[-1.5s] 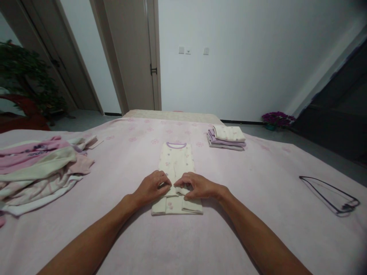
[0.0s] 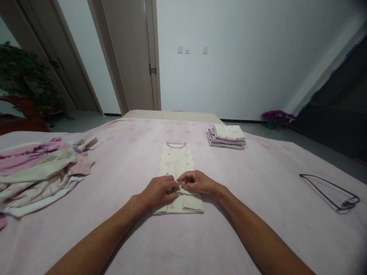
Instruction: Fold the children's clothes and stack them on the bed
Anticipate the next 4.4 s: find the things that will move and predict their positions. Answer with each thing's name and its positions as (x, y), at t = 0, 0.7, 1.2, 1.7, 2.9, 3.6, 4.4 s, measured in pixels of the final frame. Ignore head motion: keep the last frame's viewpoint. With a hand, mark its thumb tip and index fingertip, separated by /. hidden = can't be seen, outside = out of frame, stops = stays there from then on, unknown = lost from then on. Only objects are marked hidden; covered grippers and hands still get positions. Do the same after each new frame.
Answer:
left hand: (175, 194)/(178, 192) (173, 184)/(174, 187) (177, 190)/(178, 186) (177, 187)/(177, 190) (181, 192)/(186, 177) (174, 153)/(171, 145) (171, 181)/(174, 166)
right hand: (183, 189)/(177, 182) (193, 194)/(179, 179) (186, 183)/(182, 182) (185, 188)/(186, 190) (185, 153)/(189, 146) (185, 152)/(188, 145) (176, 175)/(173, 161)

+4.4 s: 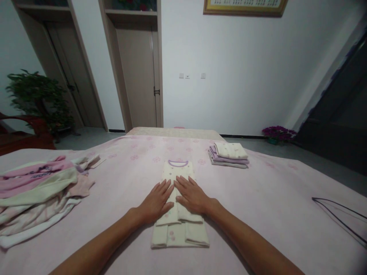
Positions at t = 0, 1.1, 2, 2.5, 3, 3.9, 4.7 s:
cream patterned shirt with purple collar: (178, 197) (179, 200) (179, 199) (179, 189) stops
left hand: (172, 204)/(175, 187) (156, 211)/(162, 211) (162, 207)/(166, 209) (162, 196)/(166, 197) (163, 184)/(164, 179) (168, 196)/(171, 182) (158, 205)/(168, 187)
right hand: (177, 198)/(174, 182) (202, 208)/(193, 208) (197, 208)/(189, 203) (196, 196)/(190, 196) (195, 185)/(192, 179) (192, 192)/(188, 180) (200, 195)/(192, 183)

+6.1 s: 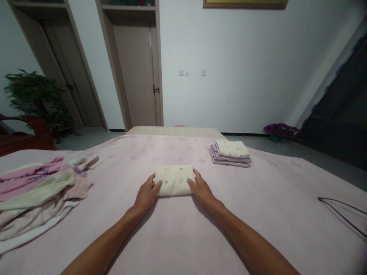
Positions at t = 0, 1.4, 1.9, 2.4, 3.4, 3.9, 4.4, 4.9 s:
cream patterned shirt with purple collar: (174, 180) (180, 182) (179, 178) (185, 174) (215, 155) (236, 146) stops
left hand: (160, 180)/(158, 174) (166, 193)/(173, 181) (170, 185)/(174, 178) (174, 182)/(176, 177) (162, 180)/(165, 177) (163, 182)/(167, 179) stops
right hand: (190, 178)/(193, 169) (202, 172)/(199, 169) (203, 171)/(198, 174) (184, 181)/(180, 180) (222, 158)/(223, 152) (238, 145)/(243, 143) (238, 144)/(240, 142) (233, 139)/(232, 134)

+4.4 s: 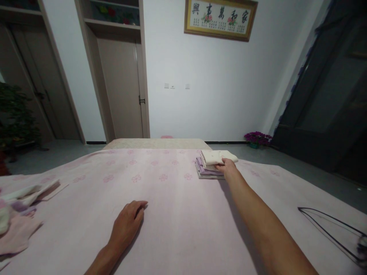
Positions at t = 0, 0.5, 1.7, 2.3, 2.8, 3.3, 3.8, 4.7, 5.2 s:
pink shirt with cream sleeves: (3, 218) (3, 218) (3, 218) outside outside (75, 213) (152, 221) (141, 228) (145, 239)
left hand: (142, 210)/(147, 206) (142, 210)/(147, 207) (139, 211)/(146, 208) (1, 216)/outside outside/(9, 225) (112, 196)/(117, 188) (126, 207)/(130, 202) (157, 230)/(156, 220) (148, 247)/(162, 213)
right hand: (222, 157)/(223, 154) (215, 152)/(214, 147) (180, 206)/(180, 196) (179, 213)/(177, 202) (181, 216)/(178, 204) (187, 207)/(183, 199) (189, 201)/(186, 197) (165, 227)/(164, 210) (180, 207)/(177, 199)

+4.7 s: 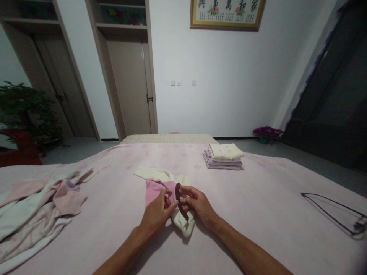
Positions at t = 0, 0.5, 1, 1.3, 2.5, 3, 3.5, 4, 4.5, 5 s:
pink shirt with cream sleeves: (166, 196) (170, 202) (180, 222) (184, 203) (180, 207) (175, 209) (177, 212) stops
left hand: (176, 201)/(174, 196) (171, 211)/(179, 190) (176, 221)/(191, 206) (172, 209)/(178, 197) (145, 163)/(143, 171) (145, 174)/(146, 175) (166, 187)/(166, 179) stops
right hand: (183, 199)/(180, 188) (193, 187)/(190, 181) (186, 194)/(182, 194) (208, 169)/(205, 168) (207, 153)/(207, 155) (197, 165)/(199, 169) (207, 173)/(211, 175) (217, 174)/(219, 173) unknown

